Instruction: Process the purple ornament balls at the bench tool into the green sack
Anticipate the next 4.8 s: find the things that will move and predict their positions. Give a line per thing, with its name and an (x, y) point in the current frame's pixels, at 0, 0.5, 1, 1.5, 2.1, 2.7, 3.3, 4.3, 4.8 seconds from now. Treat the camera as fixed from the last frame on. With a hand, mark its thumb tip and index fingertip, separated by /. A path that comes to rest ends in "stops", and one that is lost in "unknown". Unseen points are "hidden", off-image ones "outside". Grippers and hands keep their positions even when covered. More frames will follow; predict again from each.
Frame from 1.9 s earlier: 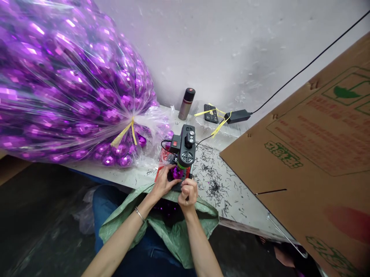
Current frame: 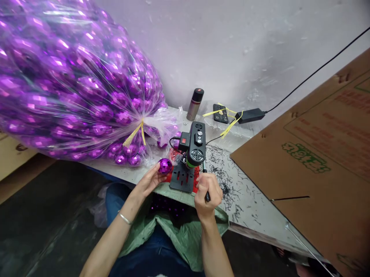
purple faceted ornament ball: (165, 166) (176, 169) (184, 173) (185, 172) (185, 173) (185, 172) (185, 173) (179, 215) hidden
black-handled drill press lever: (206, 191) (212, 185) (210, 187) (209, 188) (201, 193) (201, 193) (200, 194) (208, 190) (207, 191)
left hand: (161, 163)/(165, 165) (178, 171)/(173, 163) (186, 179)/(181, 168) (187, 180)/(183, 168) (188, 179)/(183, 167) (188, 179)/(183, 167) (187, 179)/(183, 167) (180, 221)/(178, 204) (174, 206)/(178, 203)
right hand: (203, 179)/(196, 189) (207, 171)/(201, 183) (205, 175)/(198, 184) (204, 176)/(197, 184) (199, 187)/(192, 192) (199, 188)/(192, 192) (198, 188)/(191, 192) (204, 178)/(196, 185) (203, 180)/(196, 188)

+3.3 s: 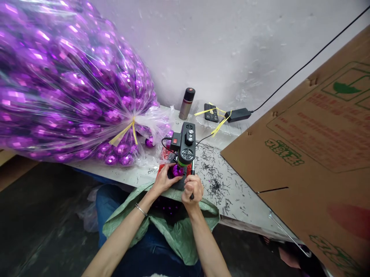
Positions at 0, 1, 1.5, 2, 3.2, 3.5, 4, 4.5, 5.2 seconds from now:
purple faceted ornament ball: (177, 171) (172, 210) hidden hidden hidden hidden hidden hidden hidden
purple faceted ornament ball: (150, 142) (150, 142) (150, 142) hidden (144, 238) (132, 271) outside (158, 178) (171, 169)
black-handled drill press lever: (192, 190) (198, 186) (197, 186) (197, 185) (200, 178) stops
green woven sack: (168, 225) (168, 225) (168, 225) (168, 225) (161, 219) (164, 227) (163, 233) (164, 231) (165, 231)
left hand: (180, 177)/(175, 165) (174, 218)/(172, 201) (167, 204)/(171, 201) (158, 140)/(157, 139) (146, 247)/(148, 235) outside/(140, 260) outside (155, 175)/(158, 174) (173, 173)/(167, 163)
right hand: (190, 184)/(184, 189) (195, 174)/(188, 181) (194, 176)/(187, 184) (194, 176)/(187, 186) (171, 241)/(168, 242) (185, 263)/(179, 269) outside (159, 269)/(162, 253) (162, 229)/(160, 224)

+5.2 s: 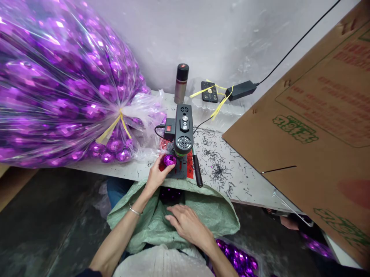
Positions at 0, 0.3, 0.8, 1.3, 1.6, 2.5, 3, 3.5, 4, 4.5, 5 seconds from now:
purple faceted ornament ball: (169, 161) (172, 160) (177, 160) (176, 161) (177, 161) (177, 162) (177, 161) (177, 161) (175, 163) (169, 207) hidden
black-handled drill press lever: (198, 172) (198, 172) (198, 172) (198, 172) (194, 180) (193, 182) (190, 182) (187, 183) (199, 174) (194, 179) (193, 180)
left hand: (173, 164)/(166, 154) (177, 164)/(170, 153) (180, 167)/(174, 154) (180, 168)/(175, 154) (180, 168)/(176, 154) (181, 168)/(176, 154) (181, 168)/(176, 154) (180, 167)/(176, 154) (179, 170)/(173, 156) (167, 193)/(169, 181) (170, 129)/(169, 133)
right hand: (168, 217)/(166, 212) (171, 215)/(168, 209) (180, 208)/(175, 204) (189, 183)/(195, 166) (189, 173)/(185, 179) (191, 180)/(186, 182) (188, 180)/(184, 182) (185, 179)/(181, 181) (195, 163)/(188, 172) (191, 170)/(183, 179) (191, 171)/(183, 180)

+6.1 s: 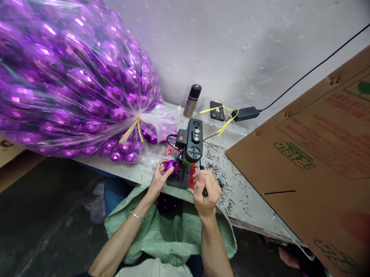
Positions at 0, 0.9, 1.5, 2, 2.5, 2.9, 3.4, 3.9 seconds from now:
purple faceted ornament ball: (171, 167) (182, 169) (181, 168) (181, 169) (180, 169) (180, 169) (165, 210) hidden
black-handled drill press lever: (204, 185) (201, 189) (200, 190) (197, 191) (197, 191) (206, 186) (201, 188) (200, 188)
left hand: (173, 167)/(169, 161) (184, 177)/(179, 164) (184, 177)/(180, 165) (183, 177)/(180, 165) (183, 176)/(180, 164) (184, 176)/(181, 164) (173, 213)/(172, 191) (156, 150)/(158, 141)
right hand: (200, 176)/(192, 183) (198, 181)/(191, 187) (196, 184)/(189, 187) (195, 186)/(187, 188) (194, 188)/(187, 190) (202, 178)/(194, 187) (200, 179)/(192, 188) (199, 181)/(191, 189)

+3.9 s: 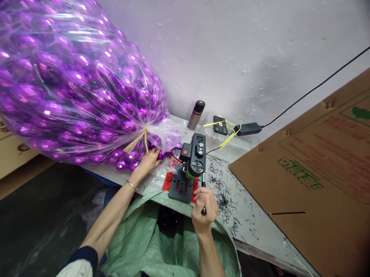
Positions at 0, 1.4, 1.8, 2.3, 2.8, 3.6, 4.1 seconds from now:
purple faceted ornament ball: (159, 155) (186, 181) (185, 180) (185, 181) (183, 185) hidden hidden
purple faceted ornament ball: hidden hidden hidden hidden hidden (163, 153) (176, 182)
black-handled drill press lever: (203, 203) (206, 202) (201, 204) (200, 205) (212, 198) (204, 202) (208, 200)
left hand: (160, 160)/(162, 152) (187, 188)/(184, 176) (187, 189)/(184, 176) (187, 189)/(184, 176) (187, 192)/(185, 177) (171, 152)/(168, 151) (176, 181)/(175, 172)
right hand: (203, 195)/(194, 204) (203, 194)/(196, 202) (199, 200)/(192, 201) (199, 202)/(191, 203) (207, 189)/(198, 198) (202, 194)/(194, 202) (204, 191)/(197, 199)

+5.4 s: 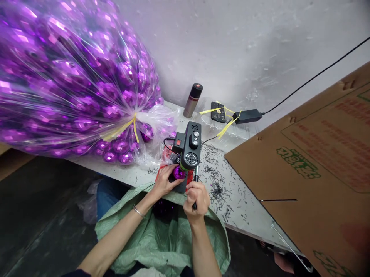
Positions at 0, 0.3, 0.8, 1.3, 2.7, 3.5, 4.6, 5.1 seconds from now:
purple faceted ornament ball: hidden hidden hidden hidden (151, 162) (177, 173) stops
black-handled drill press lever: (195, 198) (194, 197) (193, 197) (205, 192) (197, 195) (198, 197) (196, 199) (193, 198)
left hand: (182, 178)/(178, 166) (182, 178)/(178, 165) (183, 179)/(179, 165) (181, 184)/(178, 169) (146, 154)/(153, 157) (178, 178)/(175, 166) (183, 180)/(179, 165) (183, 180)/(179, 165)
right hand: (194, 191)/(185, 195) (192, 194)/(185, 195) (191, 195)/(184, 196) (200, 182)/(192, 192) (195, 187)/(186, 195) (194, 189)/(186, 195) (194, 192)/(186, 195) (192, 195)/(184, 196)

